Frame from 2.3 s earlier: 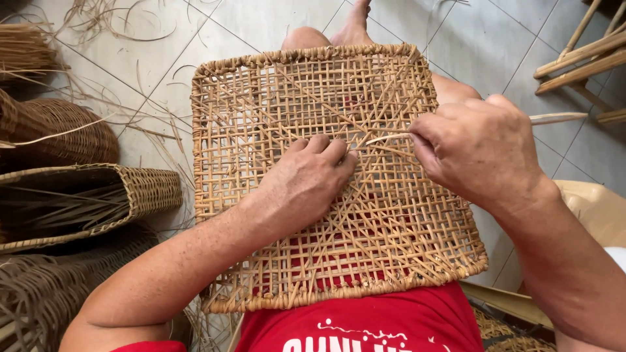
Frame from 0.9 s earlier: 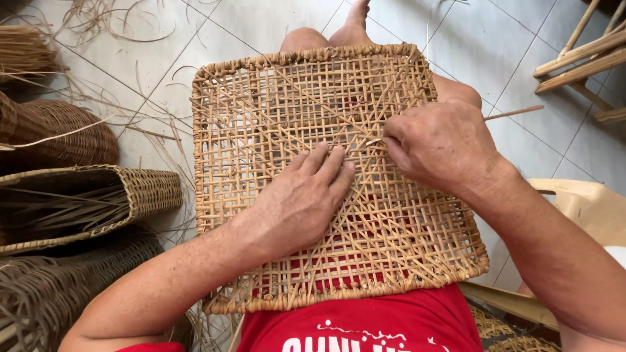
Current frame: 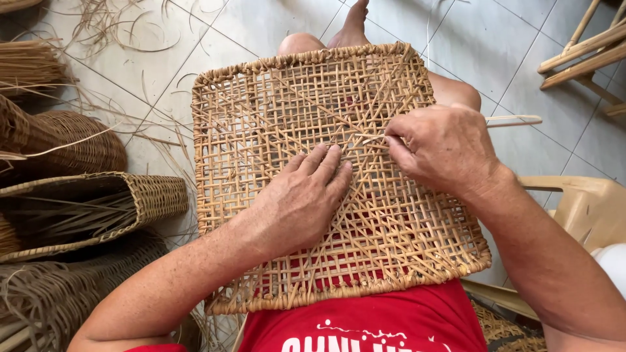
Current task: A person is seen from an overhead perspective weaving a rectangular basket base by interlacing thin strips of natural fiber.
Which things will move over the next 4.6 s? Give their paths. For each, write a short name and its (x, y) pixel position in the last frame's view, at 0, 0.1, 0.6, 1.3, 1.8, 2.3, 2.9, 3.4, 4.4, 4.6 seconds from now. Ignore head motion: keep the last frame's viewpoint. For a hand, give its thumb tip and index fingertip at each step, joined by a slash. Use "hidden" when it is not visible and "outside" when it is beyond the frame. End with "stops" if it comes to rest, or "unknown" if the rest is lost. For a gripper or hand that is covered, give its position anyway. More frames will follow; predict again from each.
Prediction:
long thin rattan strip: (387, 136) (390, 135) (389, 133) (397, 131) (397, 121) (391, 127) (334, 84) (346, 76) (356, 126) (361, 130)
left hand: (335, 201)/(350, 163) (334, 200)/(350, 163) (333, 201)/(349, 164) (340, 140)/(342, 120) (351, 118)/(367, 112) (365, 133)/(368, 129) (182, 34)/(177, 33) (258, 68)/(240, 11) (334, 122)/(312, 124) (354, 131)/(341, 130)
right hand: (390, 136)/(399, 141) (389, 132)/(397, 137) (391, 122)/(390, 129) (399, 128)/(411, 132) (411, 124)/(409, 128) (408, 134)/(406, 134) (494, 121)/(508, 81) (386, 158)/(369, 135) stops

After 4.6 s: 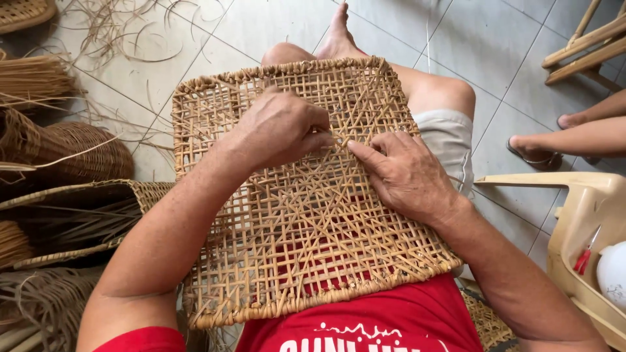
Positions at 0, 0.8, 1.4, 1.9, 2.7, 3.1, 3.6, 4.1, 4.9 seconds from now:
rectangular woven rattan panel: (306, 192) (314, 186) (314, 186) (311, 186) (321, 181) (303, 187) (303, 187) (303, 180) (303, 180)
long thin rattan strip: (338, 140) (350, 150) (347, 151) (347, 151) (361, 133) (311, 115) (299, 67) (358, 111) (343, 96)
left hand: (332, 141)/(319, 139) (324, 138)/(313, 133) (322, 143)/(309, 137) (320, 142)/(307, 137) (369, 133)/(369, 122) (271, 98)/(271, 90) (210, 67)/(210, 61) (360, 112)/(341, 102) (309, 85)/(295, 95)
right hand: (364, 164)/(344, 141) (380, 159)/(364, 154) (378, 167)/(361, 156) (380, 168)/(361, 156) (347, 148)/(337, 122) (350, 149)/(342, 152) (359, 142)/(338, 134) (366, 130)/(343, 91) (352, 128)/(359, 72)

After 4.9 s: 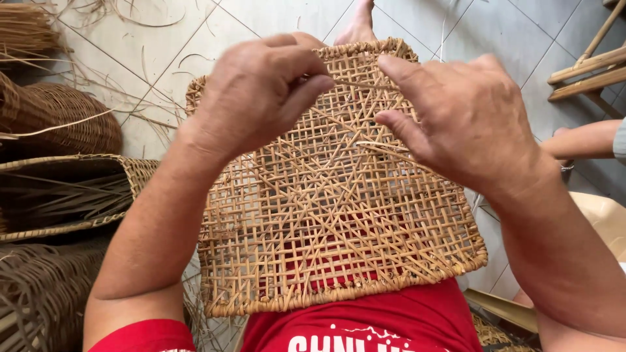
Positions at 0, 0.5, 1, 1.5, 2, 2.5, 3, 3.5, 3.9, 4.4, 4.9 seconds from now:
long thin rattan strip: (367, 85) (407, 156) (384, 103) (377, 111) (448, 73) (479, 131) (481, 114) (481, 142) (493, 123) (519, 104) (512, 55)
left hand: (331, 76)/(316, 86) (343, 108)/(332, 118) (377, 105)/(369, 107) (345, 110)/(354, 105) (293, 92)/(309, 86) (352, 113)/(359, 113) (330, 103)/(345, 92) (351, 143)/(356, 139) (348, 125)/(338, 132) (318, 119)/(316, 113) (294, 123)/(293, 115)
right hand: (377, 119)/(385, 58) (429, 169)/(425, 163) (394, 110)/(394, 100) (399, 116)/(392, 104) (547, 160)/(595, 57) (402, 132)/(392, 110) (392, 124)/(382, 120) (370, 143)/(359, 133) (390, 132)/(377, 119) (376, 120)/(364, 122) (371, 109)/(365, 113)

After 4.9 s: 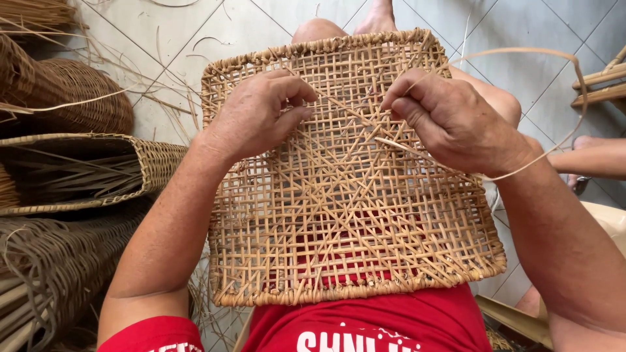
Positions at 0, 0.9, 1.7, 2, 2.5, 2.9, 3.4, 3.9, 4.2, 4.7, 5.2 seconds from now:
long thin rattan strip: (558, 54) (510, 35) (559, 100) (565, 99) (577, 93) (601, 126) (625, 132) (361, 104) (326, 98) (317, 95) (316, 91)
left hand: (312, 114)/(311, 105) (319, 134)/(319, 122) (305, 122)/(300, 84) (305, 122)/(301, 86) (305, 123)/(300, 85) (324, 131)/(326, 92) (412, 192)/(389, 71) (348, 109)/(339, 108) (342, 119)/(331, 111) stops
right hand: (396, 104)/(389, 107) (380, 101)/(375, 105) (409, 116)/(400, 117) (410, 115)/(401, 117) (418, 110)/(407, 112) (437, 106)/(424, 100) (473, 16)/outside (384, 105)/(366, 96) (373, 117)/(364, 116) (368, 121)/(366, 112) (380, 124)/(364, 128)

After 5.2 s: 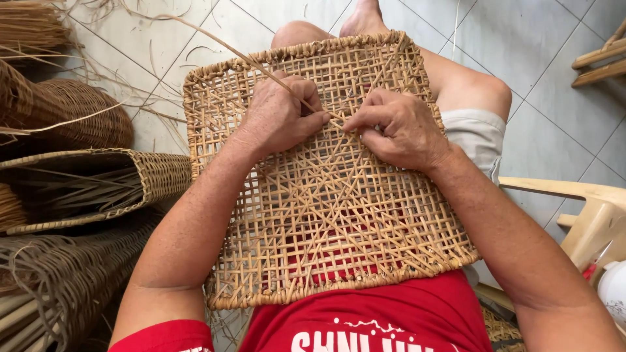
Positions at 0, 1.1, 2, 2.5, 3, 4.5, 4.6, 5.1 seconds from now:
rectangular woven rattan panel: (323, 171) (322, 170) (333, 166) (335, 168) (324, 171) stops
long thin rattan strip: (298, 96) (308, 99) (317, 106) (316, 108) (349, 114) (420, 68) (417, 71) (461, 111)
left hand: (325, 122)/(313, 117) (334, 125)/(319, 118) (342, 120)/(318, 116) (337, 123)/(319, 118) (362, 89)/(341, 94) (175, 14)/(163, 7) (200, 16)/(193, 18) (344, 60)/(353, 74)
right hand: (361, 124)/(347, 129) (379, 111)/(357, 114) unknown

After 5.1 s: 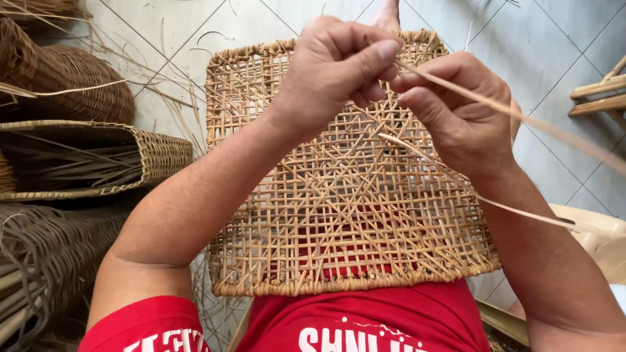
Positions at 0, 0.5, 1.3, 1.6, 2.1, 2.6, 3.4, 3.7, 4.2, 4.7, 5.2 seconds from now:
long thin rattan strip: (509, 111) (521, 119) (534, 113) (540, 111) (550, 126) (573, 132) (495, 121) (571, 73) (576, 109) (575, 119) (554, 136)
left hand: (395, 47)/(399, 63) (393, 80)/(391, 89) (361, 91)/(375, 92) (365, 116)/(373, 113) (362, 111)/(371, 100) (350, 151)/(353, 130) (348, 153)/(352, 132) (350, 152)/(353, 131) (353, 147)/(357, 130) stops
right hand: (405, 98)/(409, 78) (416, 96)/(414, 87) (438, 104)/(431, 98) (445, 109)/(434, 99) (441, 110)/(428, 113) (419, 120)/(407, 119) (400, 118)/(385, 121) (414, 106)/(400, 111) (416, 117)/(404, 117) (424, 117)/(411, 115) (426, 118)/(412, 117)

